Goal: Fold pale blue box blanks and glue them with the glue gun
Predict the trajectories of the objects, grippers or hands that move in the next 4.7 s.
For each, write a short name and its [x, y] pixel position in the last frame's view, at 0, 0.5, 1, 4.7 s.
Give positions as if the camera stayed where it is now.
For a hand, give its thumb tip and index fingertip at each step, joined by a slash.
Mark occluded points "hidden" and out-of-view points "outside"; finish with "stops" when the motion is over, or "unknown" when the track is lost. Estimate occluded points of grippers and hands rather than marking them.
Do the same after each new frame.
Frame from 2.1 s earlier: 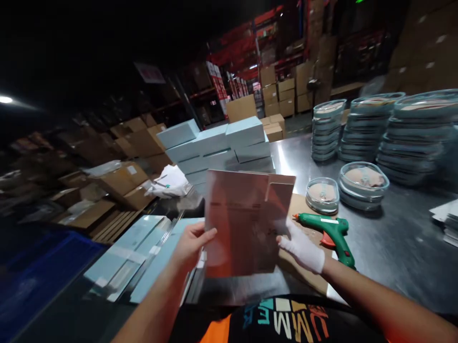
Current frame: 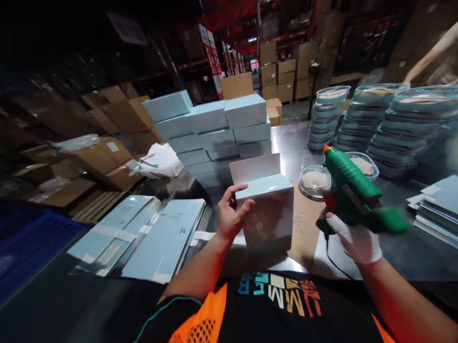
pale blue cardboard box: [265, 212] [262, 200] [267, 218] [270, 212]
left hand: [253, 200]/[245, 188] [270, 209]/[259, 195] [250, 198]/[246, 190] [267, 215]/[261, 204]

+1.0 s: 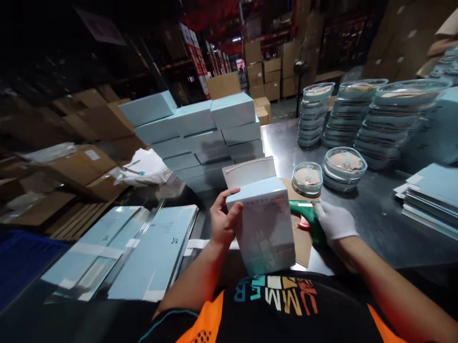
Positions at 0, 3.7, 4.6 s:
left hand: [242, 201]/[238, 192] [261, 216]/[254, 205] [247, 213]/[244, 204]

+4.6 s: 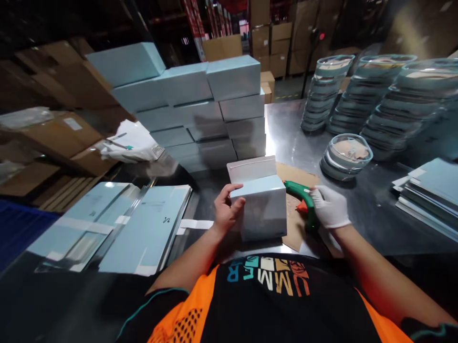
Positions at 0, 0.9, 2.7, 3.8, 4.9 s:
green glue gun: [302, 197] [311, 196] [311, 196] [311, 196] [347, 175]
pale blue cardboard box: [260, 202] [251, 208] [175, 55] stops
pale blue cardboard box: [147, 229] [147, 229] [141, 224] [273, 188] [265, 199]
left hand: [245, 198]/[242, 188] [247, 213]/[252, 207] [142, 206]/[119, 210] unknown
right hand: [304, 186]/[307, 193] [272, 212]/[265, 204] [267, 220]/[260, 206] [293, 182]/[282, 173] [316, 194]/[315, 181]

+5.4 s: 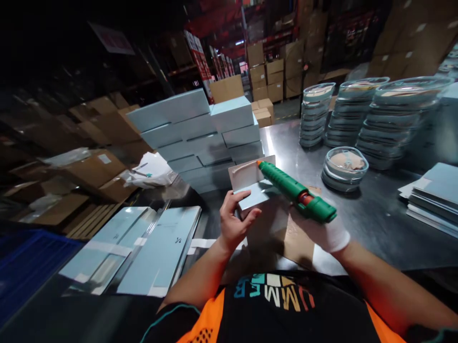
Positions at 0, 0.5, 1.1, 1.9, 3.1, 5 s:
green glue gun: [322, 199] [311, 209] [322, 209] [322, 209] [322, 209] [288, 209]
pale blue cardboard box: [258, 200] [264, 215] [269, 220] [288, 169] hidden [263, 208]
left hand: [259, 208]/[250, 194] [248, 200]/[245, 190] [253, 218]/[246, 200] [273, 195]/[272, 191] unknown

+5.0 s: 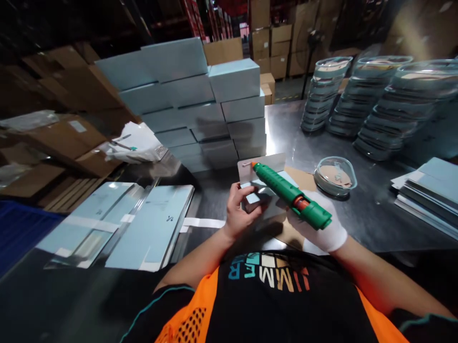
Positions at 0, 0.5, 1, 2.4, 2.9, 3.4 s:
green glue gun: [288, 193] [303, 195] [314, 197] stops
pale blue cardboard box: [265, 191] [262, 197] [265, 203] hidden [233, 49] [233, 49]
pale blue cardboard box: [150, 227] [150, 227] [150, 227] [161, 225] [183, 195] [258, 191]
left hand: [267, 205]/[256, 190] [249, 196]/[243, 183] [256, 206]/[250, 192] [166, 207]/[145, 209] [166, 183]/[165, 187] [246, 195]/[222, 164]

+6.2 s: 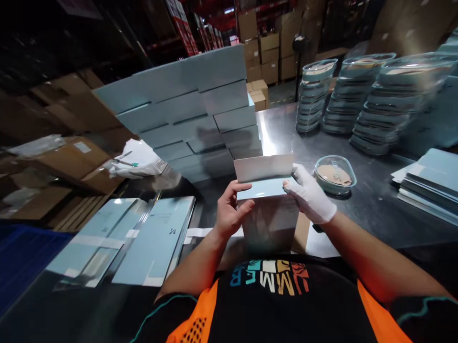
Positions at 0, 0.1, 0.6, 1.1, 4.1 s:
pale blue cardboard box: [268, 205] [263, 210] [260, 211] [191, 133] [260, 199]
left hand: [255, 202]/[249, 189] [250, 202]/[241, 186] [261, 222]/[257, 202] [215, 184]/[194, 166] [257, 212]/[248, 198]

